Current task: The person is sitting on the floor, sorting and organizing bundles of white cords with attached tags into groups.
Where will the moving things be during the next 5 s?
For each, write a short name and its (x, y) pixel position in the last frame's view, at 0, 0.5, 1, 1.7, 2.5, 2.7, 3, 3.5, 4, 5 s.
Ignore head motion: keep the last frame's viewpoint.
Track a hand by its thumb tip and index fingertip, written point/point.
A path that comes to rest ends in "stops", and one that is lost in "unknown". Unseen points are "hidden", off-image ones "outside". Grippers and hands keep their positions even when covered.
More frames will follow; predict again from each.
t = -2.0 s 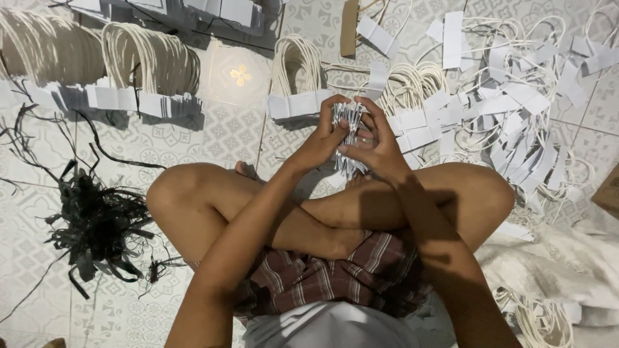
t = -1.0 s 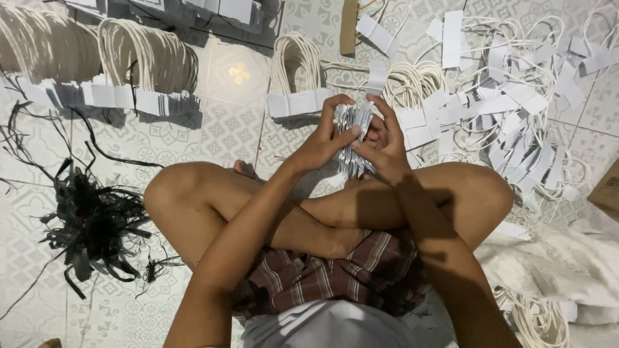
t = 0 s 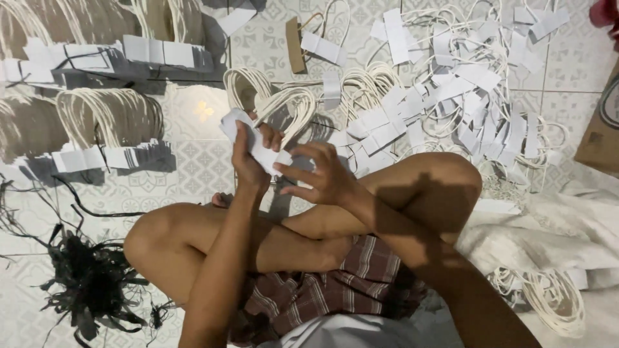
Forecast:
bundle of white cord handles with paper tags: (274, 130) (308, 124) (315, 100) (315, 100) (310, 104) (306, 118) (300, 126) (268, 132) (269, 124) (277, 127)
smaller bunch of white cord handles with paper tags: (373, 106) (373, 106) (373, 106) (373, 106) (373, 106) (373, 106) (373, 106) (373, 106) (360, 118) (365, 126)
left hand: (232, 124)/(256, 117) (289, 121)/(287, 101) (286, 121)/(280, 104) (284, 120)/(282, 112) (277, 126)/(280, 115) (275, 141)/(269, 114) (315, 155)/(284, 109) (207, 134)/(262, 130) (232, 114)/(254, 105) (247, 117)/(267, 102)
right hand: (281, 192)/(277, 167) (323, 165)/(314, 155) (329, 127)/(334, 118) (329, 129)/(334, 126) (325, 126)/(333, 129) (321, 143)/(326, 142) (308, 157)/(311, 158) (346, 110)/(347, 104) (365, 103)/(354, 92) (359, 104)/(354, 98)

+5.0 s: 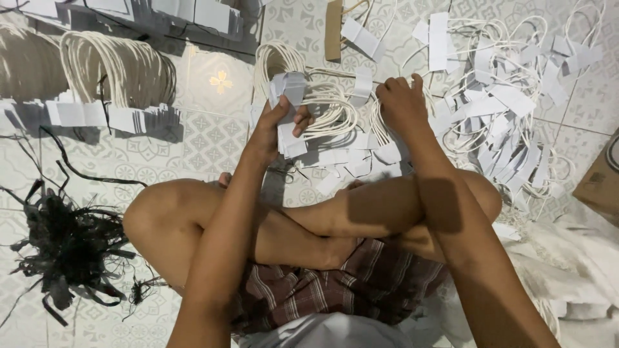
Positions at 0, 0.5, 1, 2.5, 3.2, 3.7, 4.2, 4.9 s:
bundle of white cord handles with paper tags: (308, 112) (301, 110) (324, 133) (328, 152) (329, 148) (330, 149) (330, 155) (328, 159)
smaller bunch of white cord handles with paper tags: (387, 126) (412, 110) (388, 143) (363, 142) hidden hidden hidden hidden
left hand: (281, 97)/(300, 85) (287, 104)/(288, 97) (344, 160)/(329, 119) (339, 160)/(332, 131) (345, 163)/(327, 116) (344, 169)/(334, 111) (340, 148)/(333, 116) (345, 163)/(332, 111)
right hand: (385, 103)/(381, 95) (437, 88)/(426, 77) (416, 125)/(409, 115) (338, 171)/(348, 142) (343, 166)/(358, 136) (342, 169)/(357, 137) (336, 162)/(341, 143) (321, 217)/(324, 132)

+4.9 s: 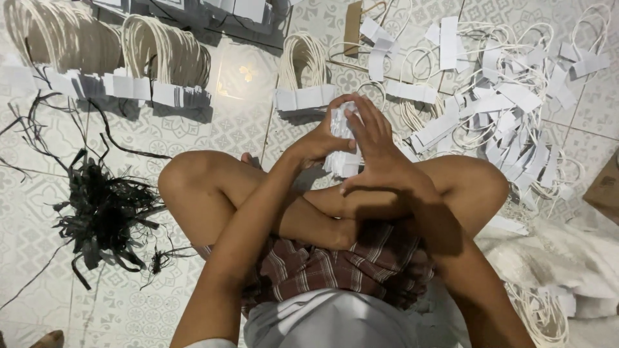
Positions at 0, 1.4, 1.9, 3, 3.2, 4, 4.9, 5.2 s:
bundle of white cord handles with paper tags: (344, 137) (350, 135) (352, 136) (346, 129) (342, 124) (352, 129) (355, 132) (358, 142)
left hand: (361, 141)/(351, 95) (364, 133)/(362, 107) (349, 109)/(356, 92) (342, 100)/(336, 84) (327, 96)/(331, 82) (362, 127)/(345, 90) (354, 113)/(353, 92) (368, 130)/(369, 101)
right hand: (334, 191)/(344, 109) (346, 181)/(371, 106) (351, 152)/(362, 112) (333, 171)/(352, 122) (343, 156)/(356, 130) (358, 142)/(363, 123) (345, 162)/(362, 129) (370, 140)/(370, 131)

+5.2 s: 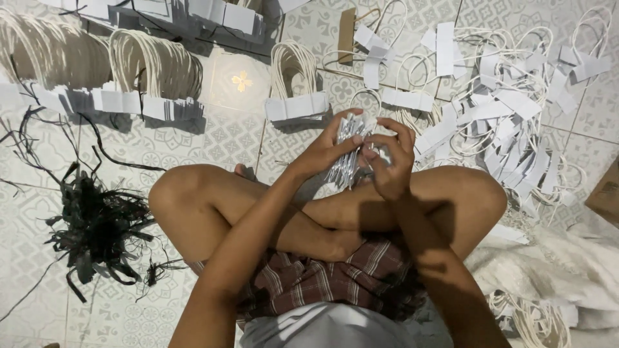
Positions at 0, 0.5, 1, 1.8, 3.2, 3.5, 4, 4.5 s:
bundle of white cord handles with paper tags: (352, 151) (355, 155) (355, 160) (357, 163) (357, 160) (359, 160) (359, 155) (357, 155)
left hand: (362, 139)/(363, 110) (367, 169)/(358, 111) (363, 153)/(362, 114) (353, 135)/(366, 115) (357, 136)/(360, 124) (367, 166)/(360, 128) (360, 154)/(356, 116) (363, 150)/(359, 118)
right hand: (364, 150)/(364, 139) (361, 148)/(362, 121) (364, 143)/(364, 123) (361, 148)/(364, 133) (362, 140)/(366, 124) (365, 135)/(365, 121) (362, 140)/(368, 115) (363, 139)/(368, 120)

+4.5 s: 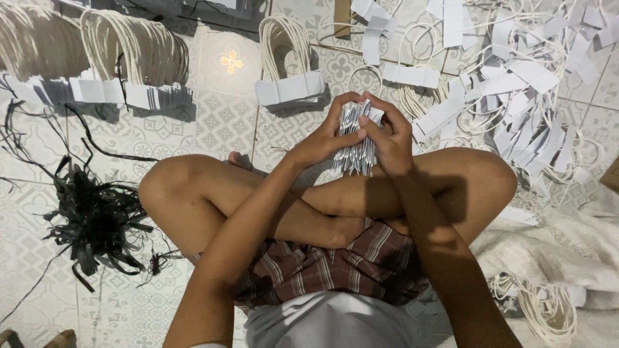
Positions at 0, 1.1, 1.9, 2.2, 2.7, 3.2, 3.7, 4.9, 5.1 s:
bundle of white cord handles with paper tags: (357, 137) (358, 138) (355, 158) (363, 141) (376, 149) (403, 260) outside (392, 282) (374, 290)
left hand: (363, 132)/(359, 97) (365, 133)/(366, 94) (356, 172)/(370, 102) (366, 163)/(375, 106) (366, 146)/(353, 115) (392, 273)/(397, 219) outside (363, 227)/(370, 234) (371, 226)/(371, 249)
right hand: (363, 120)/(368, 99) (372, 115)/(373, 87) (348, 159)/(352, 134) (385, 113)/(376, 132) (410, 151)/(406, 121) (399, 274)/(412, 245) outside (368, 278)/(399, 269) (345, 287)/(370, 281)

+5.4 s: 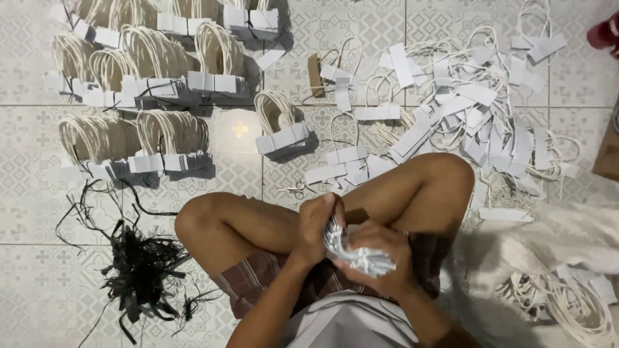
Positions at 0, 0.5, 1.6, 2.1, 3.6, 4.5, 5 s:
bundle of white cord handles with paper tags: (355, 253) (350, 264) (347, 233) (330, 218) (343, 206) (333, 191) (330, 202)
left hand: (329, 198)/(341, 227) (334, 208)/(335, 236) (307, 200)/(328, 223) (275, 177)/(295, 200) (337, 217)/(320, 188) (349, 193)/(342, 162) (348, 208)/(344, 176)
right hand: (339, 268)/(349, 248) (331, 277)/(343, 260) (381, 205)/(367, 228) (316, 236)/(335, 196) (351, 213)/(365, 182) (345, 249)/(334, 161) (329, 255)/(321, 177)

